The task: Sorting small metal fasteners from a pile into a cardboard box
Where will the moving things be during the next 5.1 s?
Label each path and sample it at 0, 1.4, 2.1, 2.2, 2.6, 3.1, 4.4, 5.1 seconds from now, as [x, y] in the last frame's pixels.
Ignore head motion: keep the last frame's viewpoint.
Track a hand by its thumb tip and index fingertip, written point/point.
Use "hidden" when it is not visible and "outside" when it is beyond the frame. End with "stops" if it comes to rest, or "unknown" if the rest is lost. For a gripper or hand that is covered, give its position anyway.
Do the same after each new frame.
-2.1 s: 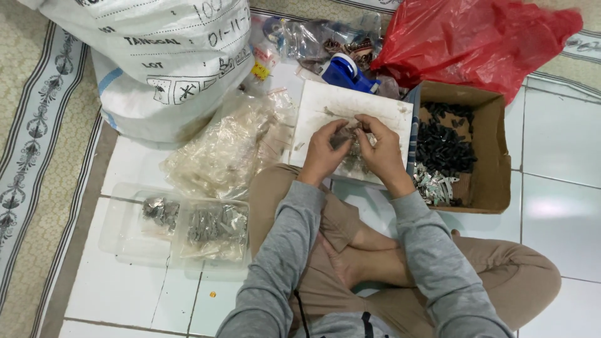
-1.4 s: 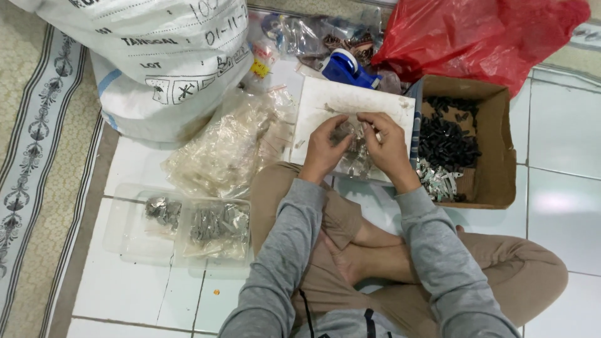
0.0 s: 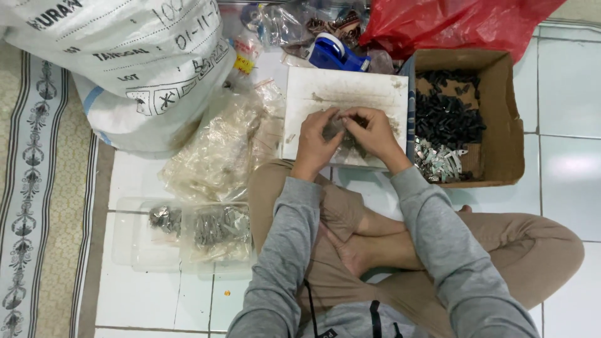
small clear plastic bag of metal clips: [332, 127] [325, 126] [329, 126] [329, 128] [330, 127] [329, 128] [318, 121] [327, 126]
small silver metal clip: hidden hidden hidden hidden [359, 114] [342, 118] hidden hidden
left hand: [343, 133]/[338, 110] [342, 129]/[332, 112] [345, 132]/[334, 113] [345, 132]/[335, 113] [345, 133]/[336, 113] [340, 134]/[334, 112] [335, 119]/[322, 104] [343, 130]/[333, 111]
right hand: [340, 121]/[338, 114] [370, 139]/[367, 125] [360, 134]/[353, 128] [362, 136]/[352, 127] [365, 116]/[360, 111] [350, 119]/[345, 113] [344, 119]/[339, 101] [354, 136]/[346, 128]

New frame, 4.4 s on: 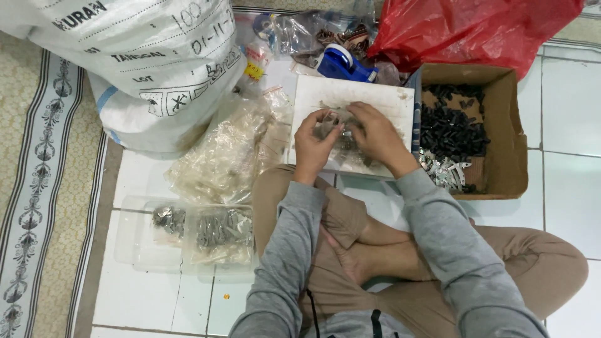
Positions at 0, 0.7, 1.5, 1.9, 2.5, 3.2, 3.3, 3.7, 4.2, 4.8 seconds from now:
small clear plastic bag of metal clips: [326, 126] [334, 131] [333, 131] [331, 131] [324, 126] [313, 122] [315, 123] [326, 128] [334, 131] [334, 132]
left hand: [342, 125]/[330, 110] [349, 136]/[340, 117] [351, 136]/[340, 119] [345, 134]/[338, 118] [342, 128]/[331, 114] [331, 121]/[317, 110] [332, 122]/[320, 110] [346, 127]/[334, 115] [351, 134]/[339, 118] [348, 132]/[340, 117]
right hand: [351, 125]/[346, 108] [360, 143]/[352, 135] [352, 109]/[354, 99] [342, 122]/[345, 113] [376, 148]/[393, 126] [352, 121]/[348, 113] [340, 116]/[330, 107] [353, 149]/[345, 132] [362, 137]/[354, 132] [347, 119]/[348, 110]

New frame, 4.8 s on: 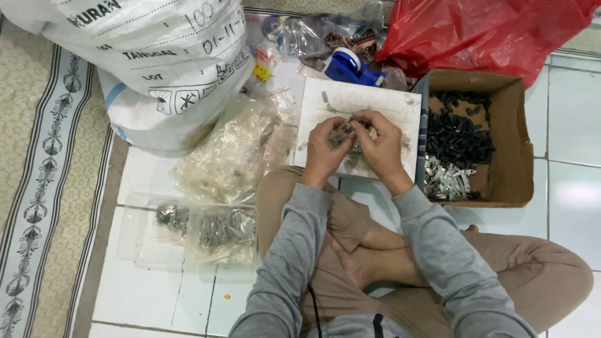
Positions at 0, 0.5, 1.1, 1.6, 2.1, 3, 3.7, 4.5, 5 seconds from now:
small clear plastic bag of metal clips: [340, 134] [330, 128] [320, 123] [333, 131] [337, 132] stops
small silver metal clip: hidden hidden hidden hidden hidden hidden [381, 148] [375, 133] [357, 122]
left hand: [354, 135]/[346, 120] [348, 129]/[338, 114] [335, 121]/[322, 111] [350, 130]/[339, 117] [356, 134]/[345, 119] [351, 134]/[346, 119] [354, 131]/[343, 118] [357, 134]/[347, 119] [357, 137]/[349, 120]
right hand: [354, 122]/[355, 113] [365, 109]/[361, 103] [341, 133]/[339, 124] [358, 145]/[351, 133] [375, 119]/[377, 101] [360, 125]/[359, 115] [369, 152]/[377, 137] [371, 140]/[369, 131] [359, 120]/[353, 112]

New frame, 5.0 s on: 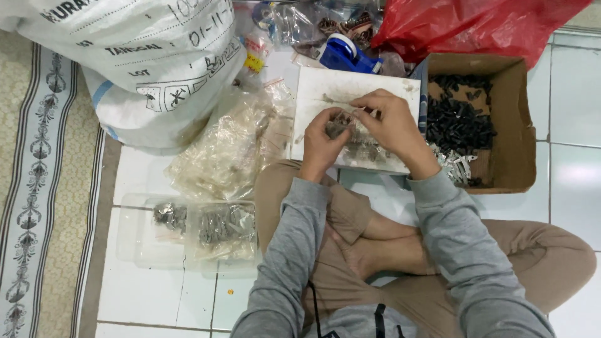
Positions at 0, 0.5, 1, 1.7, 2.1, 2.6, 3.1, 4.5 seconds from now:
small silver metal clip: hidden [385, 144] [379, 140] [358, 132] [355, 117] hidden hidden hidden
small silver metal clip: hidden hidden hidden hidden hidden hidden [368, 105] [359, 114]
left hand: [355, 128]/[346, 111] [356, 126]/[346, 111] [357, 126]/[346, 112] [354, 124]/[343, 110] [353, 129]/[346, 113] [345, 121]/[335, 106] [348, 123]/[336, 110] [351, 122]/[340, 109]
right hand: [356, 111]/[350, 103] [381, 150]/[379, 142] [376, 145]/[378, 140] [361, 136]/[360, 133] [355, 120]/[353, 115] [381, 104]/[373, 96] [369, 108]/[370, 102] [359, 118]/[359, 113]

